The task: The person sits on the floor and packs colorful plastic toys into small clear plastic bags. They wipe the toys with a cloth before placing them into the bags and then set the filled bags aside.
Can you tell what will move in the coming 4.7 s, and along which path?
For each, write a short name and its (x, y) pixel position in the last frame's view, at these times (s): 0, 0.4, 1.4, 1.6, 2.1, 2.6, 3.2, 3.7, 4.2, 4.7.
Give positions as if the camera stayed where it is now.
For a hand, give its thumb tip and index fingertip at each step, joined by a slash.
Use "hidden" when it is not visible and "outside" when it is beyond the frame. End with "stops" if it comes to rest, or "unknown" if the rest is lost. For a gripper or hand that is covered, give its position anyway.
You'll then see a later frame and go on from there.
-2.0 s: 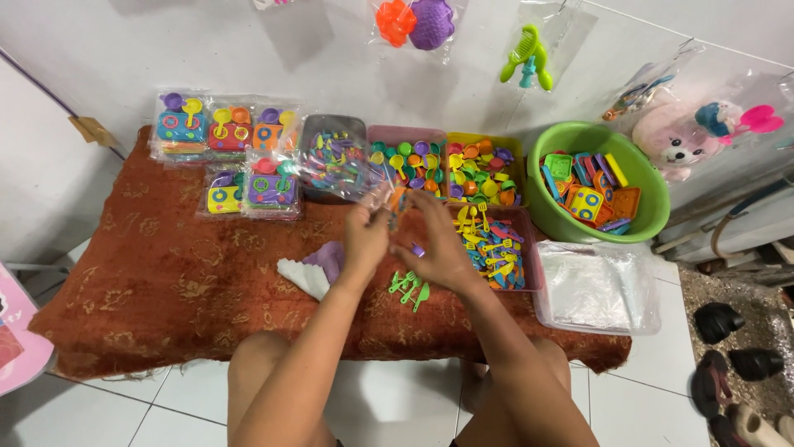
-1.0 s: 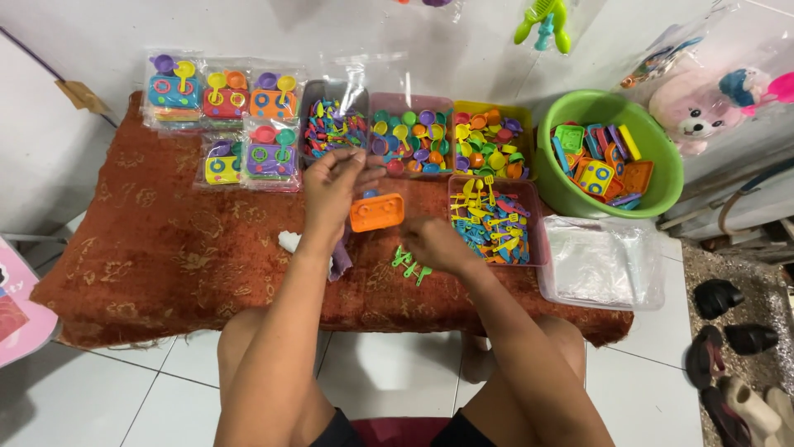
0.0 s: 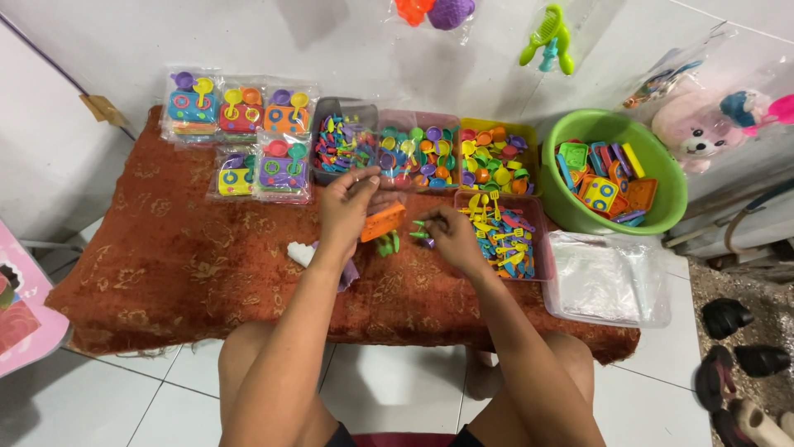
clear plastic bag: (378, 168) (412, 190) (436, 209) (436, 218) (433, 218) (432, 223) (431, 230) (436, 230) (433, 230) (433, 221)
orange toy stove: (382, 222) (398, 234) (420, 249) (425, 258) stops
small green toy utensil pair: (419, 228) (459, 206) (498, 186) (498, 186) (475, 205) (472, 201) (468, 209) (471, 207) (457, 214) (456, 206)
left hand: (375, 181)/(378, 169) (401, 194)/(408, 182) (434, 213)/(444, 201) (436, 219)/(450, 210) (435, 216)/(443, 211) (440, 222)/(443, 216) (444, 224)/(449, 213) (443, 224)/(452, 208) (445, 226)/(453, 204) (442, 207)/(449, 194)
right hand: (429, 226)/(423, 219) (466, 200)/(459, 194) (503, 185)/(507, 175) (502, 186)/(506, 177) (477, 201)/(480, 193) (472, 200)/(474, 191) (466, 206)/(460, 194) (468, 202)/(464, 196) (460, 205)/(450, 199) (458, 191)/(460, 171)

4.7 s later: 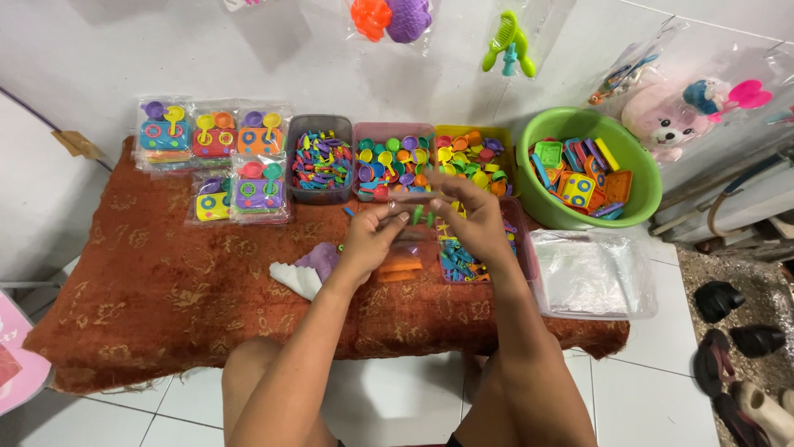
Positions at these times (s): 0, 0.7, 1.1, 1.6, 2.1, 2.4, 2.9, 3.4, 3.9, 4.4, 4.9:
clear plastic bag: (407, 231) (425, 220) (437, 222) (416, 197) (410, 172) (407, 168) (401, 167) (399, 163) (402, 161) (406, 165) (424, 153)
orange toy stove: (399, 268) (414, 255) (418, 273) (418, 250) (416, 240) (415, 236) (417, 235) (420, 233) (417, 229) (415, 226) (413, 223)
small green toy utensil pair: (423, 216) (437, 208) (434, 251) (427, 224) (425, 217) (423, 213) (422, 214) (420, 205) (423, 207) (425, 217) (425, 221)
left hand: (415, 216)/(421, 204) (430, 260)/(431, 220) (416, 262)/(424, 254) (408, 230)/(417, 210) (415, 230)/(417, 208) (413, 230)/(416, 212) (410, 232)/(417, 213) (411, 228)/(415, 210) (411, 222)/(417, 207) (410, 219)/(420, 204) (418, 218)/(422, 203)
right hand: (428, 200)/(428, 180) (444, 194)/(444, 188) (454, 189)/(446, 183) (432, 226)/(429, 213) (433, 208)/(434, 206) (422, 207)/(427, 214) (428, 199)/(429, 211) (425, 204)/(431, 213) (422, 211)/(429, 210) (429, 203)/(431, 204) (435, 196)/(432, 194)

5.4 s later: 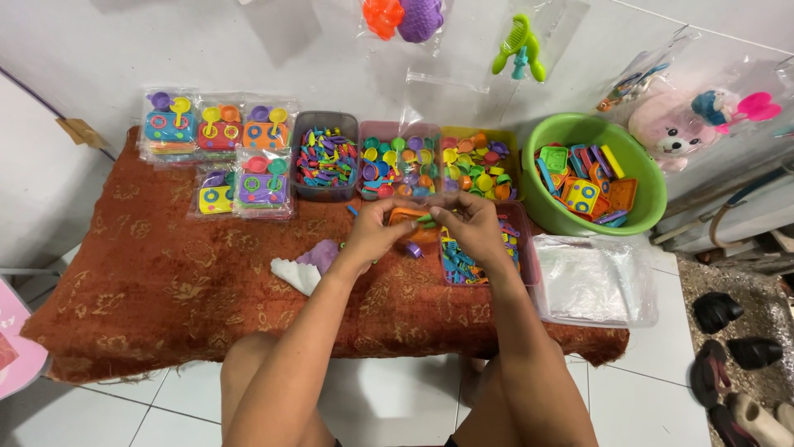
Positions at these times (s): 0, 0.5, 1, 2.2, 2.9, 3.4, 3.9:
clear plastic bag: (438, 155) (450, 163) (449, 166) (324, 161) (337, 168) (341, 170) (391, 186)
orange toy stove: (413, 222) (414, 222) (413, 215) (349, 222) (352, 230) (356, 233) (378, 252)
small green toy utensil pair: (426, 221) (425, 224) (425, 218) (353, 221) (356, 231) (360, 233) (381, 254)
left hand: (419, 223)/(420, 202) (411, 222)/(419, 203) (415, 220)/(416, 202) (326, 174)/(335, 166) (335, 176)/(346, 173) (341, 177)/(352, 175) (390, 207)/(402, 202)
right hand: (430, 208)/(427, 199) (420, 211)/(425, 210) (430, 207)/(433, 203) (367, 254)/(359, 244) (372, 250)/(373, 244) (359, 249)/(360, 239) (447, 182)/(425, 187)

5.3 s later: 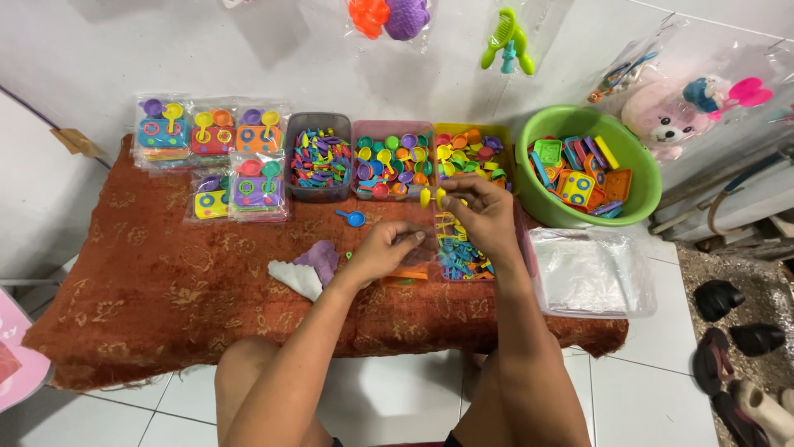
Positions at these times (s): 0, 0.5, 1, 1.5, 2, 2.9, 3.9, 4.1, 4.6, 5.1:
clear plastic bag: (416, 233) (415, 230) (418, 232) (429, 231) (431, 222) (441, 208) (432, 203) stops
orange toy stove: (407, 274) (407, 275) (415, 270) (421, 273) (423, 274) (425, 266) (425, 249) stops
small green toy utensil pair: hidden hidden hidden (419, 277) (428, 275) (429, 269) (430, 250) stops
small yellow toy utensil pair: (432, 197) (422, 210) (423, 218) (438, 213) (426, 224) (434, 218) (426, 213) (425, 221) (425, 219) (422, 226)
left hand: (427, 237)/(436, 231) (424, 235)/(432, 215) (431, 236)/(436, 221) (425, 280)/(433, 261) (425, 258)/(434, 237) (424, 257)/(435, 238) (415, 244)/(424, 221) (418, 247)/(426, 226) (412, 240)/(427, 226) (411, 234)/(424, 222)
right hand: (443, 199)/(444, 183) (434, 203)/(431, 191) (415, 201)/(414, 191) (439, 189)/(437, 180) (427, 209)/(423, 196) (434, 204)/(436, 195) (433, 201)/(432, 200) (427, 206)/(428, 201) (426, 207)/(426, 197) (420, 214)/(421, 200)

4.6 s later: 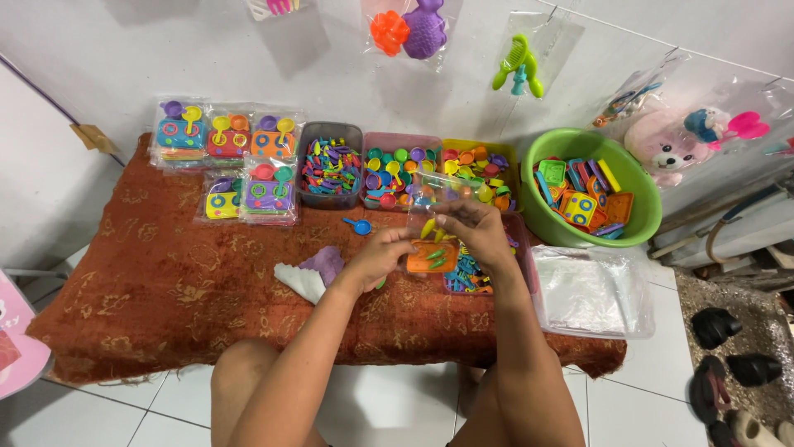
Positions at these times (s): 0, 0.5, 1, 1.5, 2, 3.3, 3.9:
clear plastic bag: (438, 216) (436, 216) (430, 212) (424, 213) (421, 216) (344, 186) (387, 207)
orange toy stove: (432, 257) (431, 256) (429, 253) (428, 250) (427, 246) (354, 229) (378, 251)
small green toy utensil pair: (435, 258) (436, 257) (434, 254) (433, 252) (430, 250) (358, 232) hidden
small yellow toy utensil pair: (433, 230) (431, 236) (424, 239) (424, 239) (422, 238) (351, 233) (374, 250)
green toy cutlery set: (380, 283) (380, 283) (380, 283) (380, 283) (380, 283) (374, 275) (410, 230)
left hand: (419, 249)/(434, 236) (419, 244)/(432, 232) (416, 236)/(427, 229) (422, 232)/(428, 225) (417, 238)/(425, 220) (339, 178)/(343, 154) (378, 203)/(392, 182)
right hand: (435, 217)/(436, 208) (429, 224)/(431, 210) (422, 231)/(428, 215) (432, 214)/(436, 207) (441, 208)/(442, 206) (369, 267)/(365, 262) (427, 226)/(428, 220)

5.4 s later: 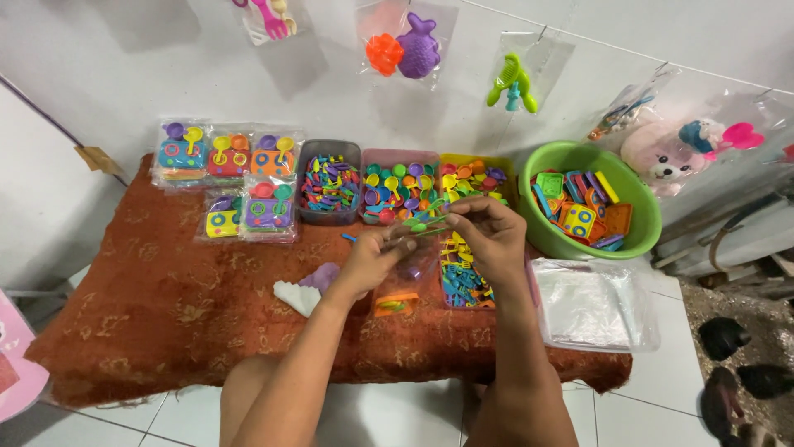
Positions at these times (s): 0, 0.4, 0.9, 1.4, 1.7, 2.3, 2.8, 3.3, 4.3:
clear plastic bag: (407, 263) (409, 266) (406, 271) (407, 267) (405, 258) (405, 248) (427, 233) (434, 243) (415, 205)
orange toy stove: (396, 303) (399, 298) (398, 301) (398, 301) (403, 295) (401, 293) (405, 285) (409, 299) (419, 271)
small green toy utensil pair: (395, 307) hidden hidden hidden hidden (401, 296) (405, 291) (413, 303) (424, 271)
small yellow toy utensil pair: (388, 304) (392, 300) (390, 303) (391, 305) (395, 297) (395, 293) (400, 289) (409, 296) (417, 266)
green toy cutlery set: (426, 219) (422, 226) (420, 235) (421, 249) (414, 251) (413, 227) (437, 216) (431, 258) (426, 234)
left hand: (417, 244)/(422, 229) (427, 252)/(433, 233) (428, 263)/(435, 241) (425, 259)/(432, 232) (415, 250)/(419, 214) (405, 251)/(394, 199) (411, 278)/(420, 258) (415, 285)/(423, 265) (416, 254)/(416, 230)
right hand: (450, 215)/(455, 209) (438, 220)/(442, 211) (433, 225)/(436, 215) (431, 237)/(429, 229) (422, 244)/(435, 195) (402, 252)/(401, 247) (428, 231)/(429, 230) (441, 217)/(429, 208) (421, 247)/(420, 234)

